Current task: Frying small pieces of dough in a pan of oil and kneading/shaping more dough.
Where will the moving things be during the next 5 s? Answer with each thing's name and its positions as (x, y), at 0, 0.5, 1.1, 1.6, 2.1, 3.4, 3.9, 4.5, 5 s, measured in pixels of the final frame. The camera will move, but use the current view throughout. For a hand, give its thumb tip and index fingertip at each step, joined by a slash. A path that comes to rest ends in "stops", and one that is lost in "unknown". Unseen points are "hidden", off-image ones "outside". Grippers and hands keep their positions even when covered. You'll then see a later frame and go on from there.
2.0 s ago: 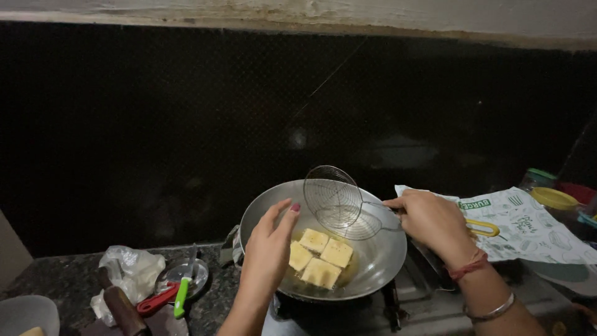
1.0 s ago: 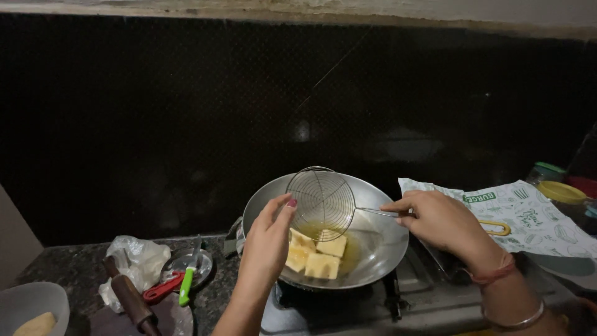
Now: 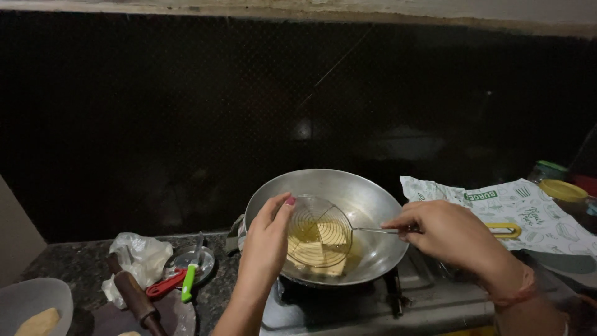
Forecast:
wire skimmer with yellow handle: (317, 231) (334, 211) (323, 215) (318, 217) (311, 210) (341, 216) (322, 216) (346, 205) (350, 202)
square dough piece: (315, 236) (322, 235) hidden hidden hidden hidden hidden (292, 259) (292, 259)
square dough piece: (328, 263) (328, 263) (328, 263) (325, 266) (321, 261) (330, 255) (328, 251) (326, 247) (326, 247)
left hand: (288, 202)/(288, 195) (291, 202)/(288, 198) (291, 206)/(289, 200) (289, 207)/(289, 199) (283, 200)/(284, 194) (287, 207)/(286, 200) (283, 197)/(283, 196) (278, 207)/(279, 199) (277, 206)/(277, 201)
right hand: (395, 237)/(382, 228) (408, 224)/(396, 216) (395, 230)/(383, 219) (388, 229)/(379, 219) (389, 228)/(380, 220) (417, 234)/(406, 224) (408, 233)/(400, 224) (420, 225)/(411, 218) (418, 220)/(402, 210)

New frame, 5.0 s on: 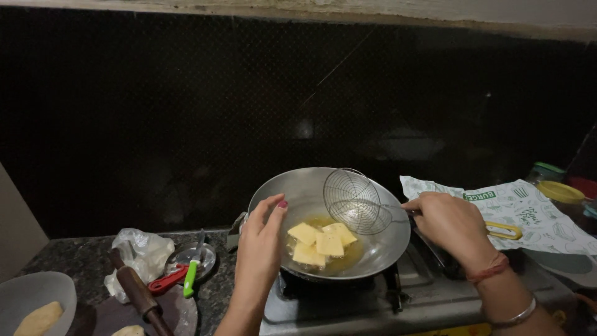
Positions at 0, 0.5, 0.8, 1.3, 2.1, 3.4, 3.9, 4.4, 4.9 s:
wire skimmer with yellow handle: (353, 201) (337, 202) (337, 200) (340, 199) (337, 205) (349, 206) (352, 204) (348, 209) (341, 201)
square dough piece: (340, 234) (327, 241) (327, 239) (327, 239) (331, 246) (344, 232) (340, 235) (332, 239) (324, 236)
square dough piece: (329, 245) (316, 248) (316, 249) (316, 249) (320, 250) (328, 252) (328, 252) (328, 252) (325, 256)
right hand: (420, 220)/(405, 210) (415, 227)/(404, 218) (411, 224)/(403, 214) (416, 226)/(406, 215) (412, 230)/(402, 220) (425, 229)/(411, 221) (418, 216)/(406, 211) (419, 229)/(408, 218) (416, 229)/(408, 216)

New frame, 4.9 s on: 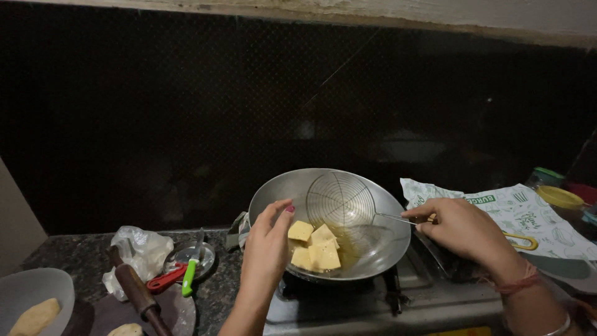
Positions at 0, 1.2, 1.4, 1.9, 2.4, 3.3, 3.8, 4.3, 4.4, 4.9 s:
wire skimmer with yellow handle: (340, 203) (337, 203) (343, 201) (340, 212) (348, 210) (350, 230) (348, 228) (341, 230) (339, 230) (335, 217)
square dough piece: (324, 237) hidden hidden hidden (336, 244) (339, 235) (329, 229) (330, 229) stops
square dough piece: (325, 257) (322, 262) (324, 262) (324, 262) (333, 254) (334, 253) (334, 248) (334, 255) stops
square dough piece: (300, 231) (301, 240) (301, 240) (301, 240) (301, 240) (306, 244) (309, 235) stops
right hand: (416, 230)/(408, 218) (414, 232)/(405, 221) (421, 231)/(410, 220) (420, 237)/(409, 228) (429, 235)/(415, 227) (445, 239)/(435, 232) (437, 236)/(428, 232) (428, 234)/(420, 231) (431, 235)/(422, 234) (423, 232)/(412, 229)

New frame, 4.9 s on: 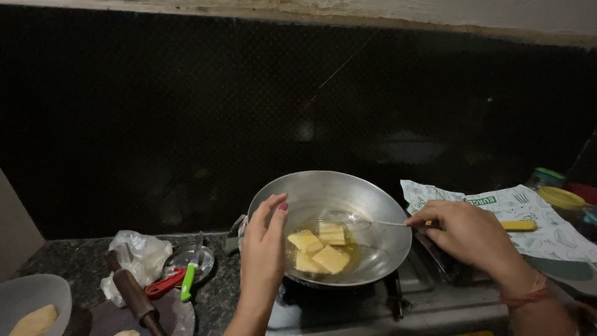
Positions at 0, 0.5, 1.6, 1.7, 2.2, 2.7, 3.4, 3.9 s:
wire skimmer with yellow handle: (334, 220) (331, 211) (356, 177) (377, 164) (464, 188) (474, 211) (468, 201) (468, 201)
left hand: (281, 207)/(284, 197) (277, 203)/(281, 196) (289, 208)/(293, 193) (292, 209)/(296, 194) (317, 208)/(309, 198) (314, 205)/(307, 198) stops
right hand: (423, 234)/(411, 231) (418, 228)/(411, 227) (437, 224)/(429, 214) (444, 216)/(443, 207) (501, 235)/(498, 231) (487, 247)/(486, 238) (445, 239)/(435, 232) (457, 206)/(454, 207)

